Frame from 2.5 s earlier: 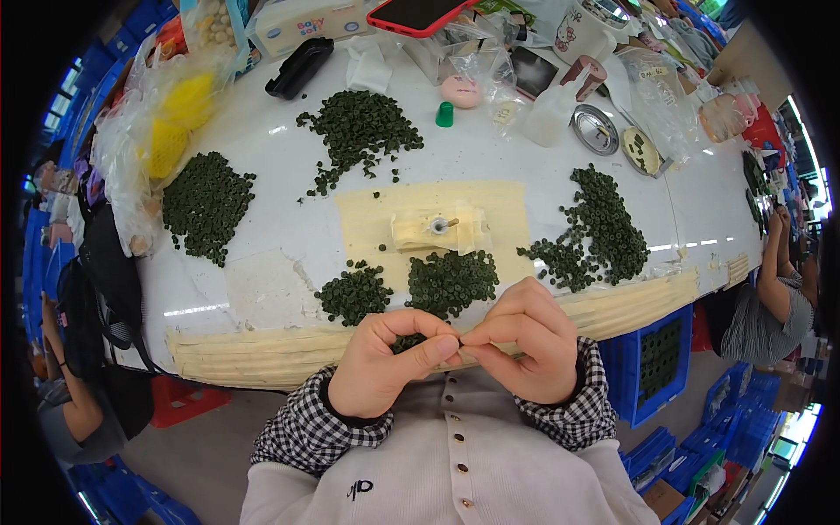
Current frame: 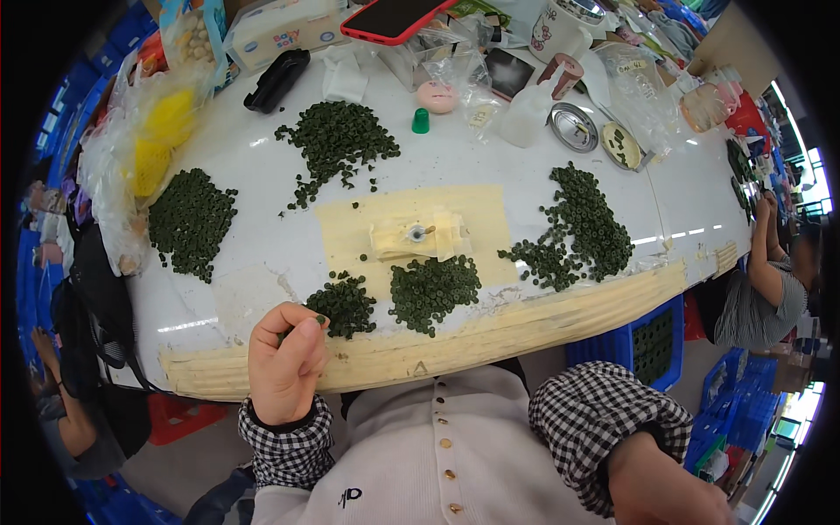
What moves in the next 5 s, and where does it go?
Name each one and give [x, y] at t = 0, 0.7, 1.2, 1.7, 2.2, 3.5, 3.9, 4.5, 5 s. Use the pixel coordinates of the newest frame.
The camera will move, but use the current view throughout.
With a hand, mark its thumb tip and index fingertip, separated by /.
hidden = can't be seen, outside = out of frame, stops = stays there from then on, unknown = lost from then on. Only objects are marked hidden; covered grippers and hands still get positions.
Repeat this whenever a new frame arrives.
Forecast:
handful of small dark green caps: [282, 337] [268, 329] [335, 345] [374, 360] [384, 328] [378, 339] [387, 344] [385, 352] [381, 355]
small dark green disc: hidden hidden hidden [465, 309] [449, 318] [428, 327] [435, 341] stops
left hand: [310, 323]/[316, 325] [294, 307]/[304, 309] [320, 298]/[347, 295] [378, 316]/[410, 304] [397, 320]/[420, 313] [416, 334]/[424, 321] [417, 344]/[429, 337] [429, 355]/[438, 349] [426, 351]/[428, 346]

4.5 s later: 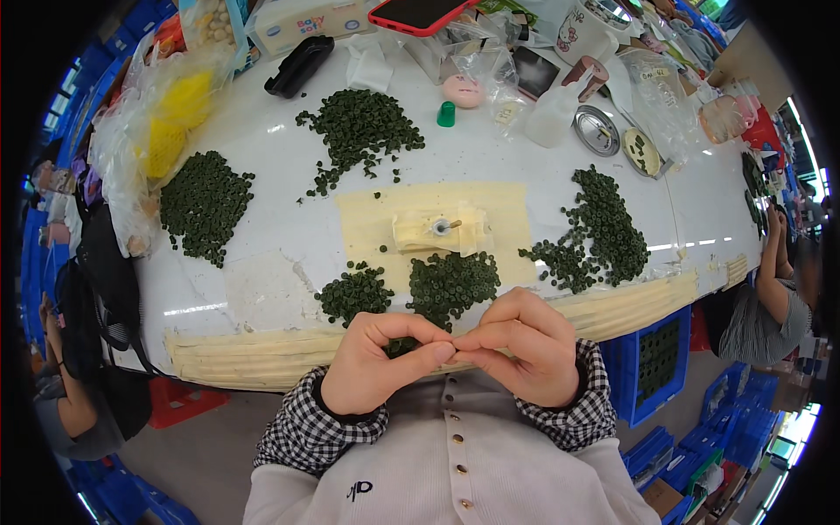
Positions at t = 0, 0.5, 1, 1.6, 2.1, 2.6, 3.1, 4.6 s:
handful of small dark green caps: [400, 346] [396, 349] [329, 334] [356, 345] [394, 331] [394, 330] [394, 333] [390, 344]
small dark green disc: [454, 345] [453, 341] [375, 316] hidden hidden hidden hidden hidden
small dark green disc: hidden hidden hidden hidden hidden [477, 316] [464, 323] [441, 339]
left hand: [445, 351]/[453, 346] [441, 347]/[443, 342] [366, 322]/[368, 321] [346, 300]/[381, 303] [412, 322]/[439, 311] [408, 333]/[426, 318] [410, 338]/[425, 321] [432, 357]/[428, 337]
right hand: [462, 357]/[465, 336] [464, 345]/[461, 331] [487, 316]/[489, 309] [474, 311]/[476, 305] [489, 310]/[484, 301] [490, 323]/[484, 309] [479, 332]/[474, 316] [455, 343]/[454, 329]

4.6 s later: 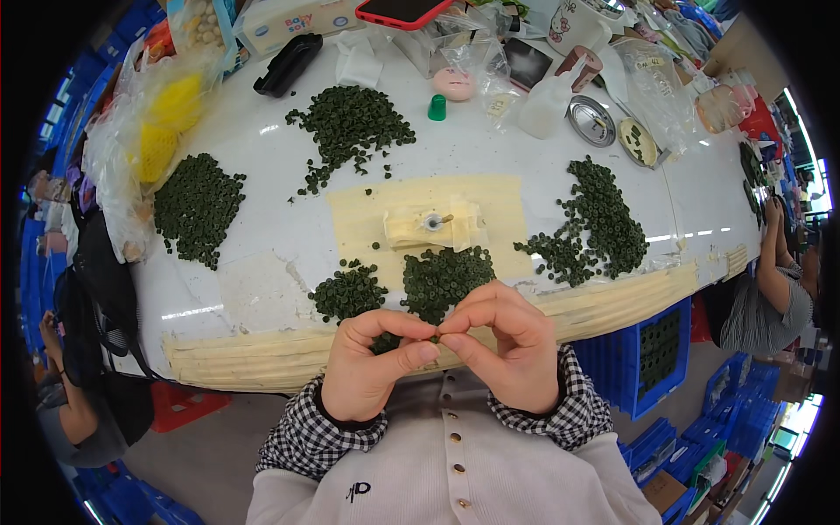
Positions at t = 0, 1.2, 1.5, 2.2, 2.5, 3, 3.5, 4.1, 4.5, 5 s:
handful of small dark green caps: [385, 343] [385, 347] [384, 346] [385, 347] [384, 349] [308, 328] [333, 338] [378, 359] [381, 361] hidden
small dark green disc: [436, 336] [439, 340] [439, 339] [437, 338] [437, 337] [349, 311] hidden hidden hidden hidden
left hand: [427, 355]/[422, 334] [429, 344]/[439, 336] [427, 340]/[437, 336] [429, 340]/[435, 335] [423, 342]/[431, 340] [338, 315]/[344, 308] [321, 299]/[353, 282] [383, 315]/[413, 318] [391, 312]/[419, 314] [399, 315]/[419, 324]
right hand: [450, 340]/[449, 326] [454, 342]/[451, 328] [453, 344]/[450, 330] [452, 342]/[452, 330] [449, 346]/[450, 331] [480, 310]/[485, 302] [468, 306]/[474, 296] [484, 307]/[485, 298] stops

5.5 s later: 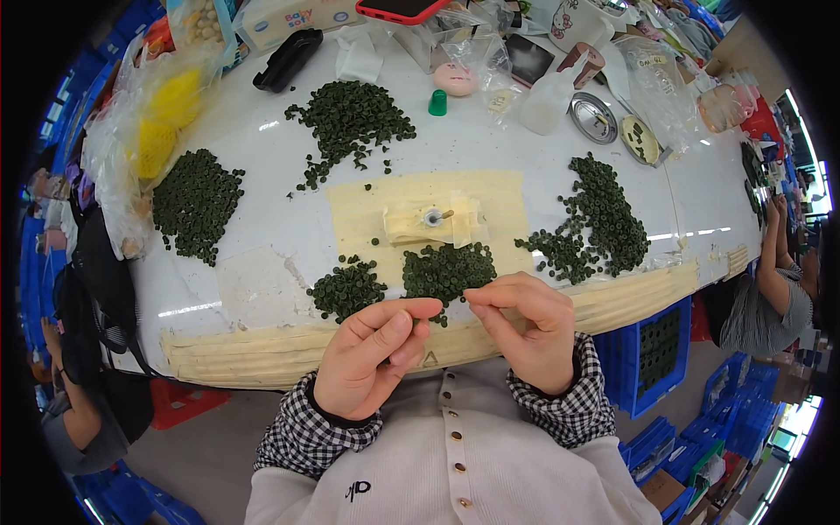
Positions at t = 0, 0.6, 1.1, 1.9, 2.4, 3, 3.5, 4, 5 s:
handful of small dark green caps: hidden [381, 326] [384, 326] [392, 333] [388, 326] [404, 339] [394, 341] [392, 345] [388, 347]
small dark green disc: [463, 298] [464, 310] [462, 314] [443, 328] [434, 316] [453, 347] [448, 342] stops
left hand: [402, 314]/[432, 301] [400, 322]/[416, 309] [407, 326]/[422, 304] [425, 335]/[433, 321] [421, 322]/[430, 313] [440, 347]/[448, 340] [437, 344]/[446, 341] [435, 343]/[443, 341] [432, 344]/[438, 336]
right hand: [482, 306]/[475, 292] [473, 322]/[470, 305] [472, 324]/[472, 305] [457, 328]/[455, 316] [453, 332]/[449, 317] [458, 354]/[466, 336] [463, 350]/[460, 333] [463, 345]/[462, 333] [459, 343]/[457, 332]

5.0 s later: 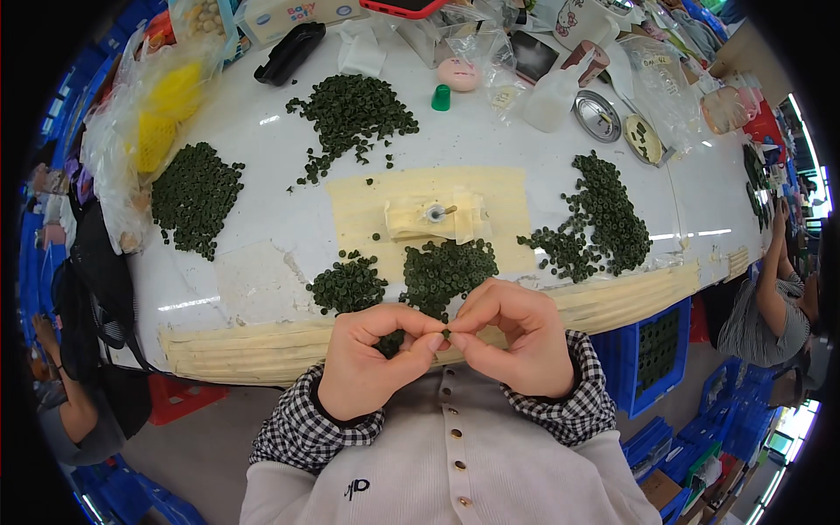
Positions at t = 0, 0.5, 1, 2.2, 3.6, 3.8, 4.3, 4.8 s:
handful of small dark green caps: [388, 344] [314, 323] [326, 331] [382, 341] [386, 319] stops
small dark green disc: [446, 333] [359, 303] hidden hidden hidden hidden hidden hidden
left hand: [433, 342]/[439, 333] [350, 308]/[354, 308] [316, 282]/[341, 277] [395, 296]/[423, 275] [422, 327]/[424, 306] [424, 329]/[426, 311] [421, 320]/[421, 310] [412, 309]/[419, 305]
right hand: [460, 340]/[458, 330] [494, 298]/[498, 290] [469, 307]/[474, 297] [485, 298]/[475, 278] [461, 318]/[459, 304] [460, 316]/[459, 306] [449, 320]/[447, 308] [449, 318]/[439, 300]

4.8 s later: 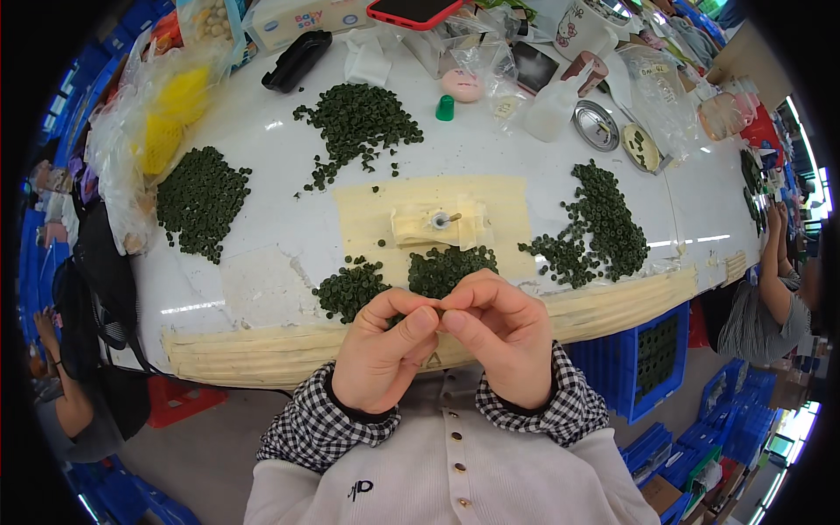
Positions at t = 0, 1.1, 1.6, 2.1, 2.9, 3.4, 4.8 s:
handful of small dark green caps: [394, 320] [398, 338] [392, 338] [388, 342] [343, 335] [393, 345] [386, 321]
small dark green disc: [438, 311] [453, 339] [449, 335] [443, 333] hidden hidden hidden
left hand: [416, 313]/[424, 309] [440, 340]/[449, 337] [437, 337]/[444, 333] [433, 338]/[436, 333] [337, 290]/[365, 279] [403, 294]/[433, 296] [418, 318]/[416, 311]
right hand: [453, 322]/[443, 304] [461, 344]/[467, 328] [465, 337]/[461, 325] [458, 338]/[455, 324] [460, 314]/[464, 304] [475, 294]/[474, 284] [472, 293]/[471, 280]

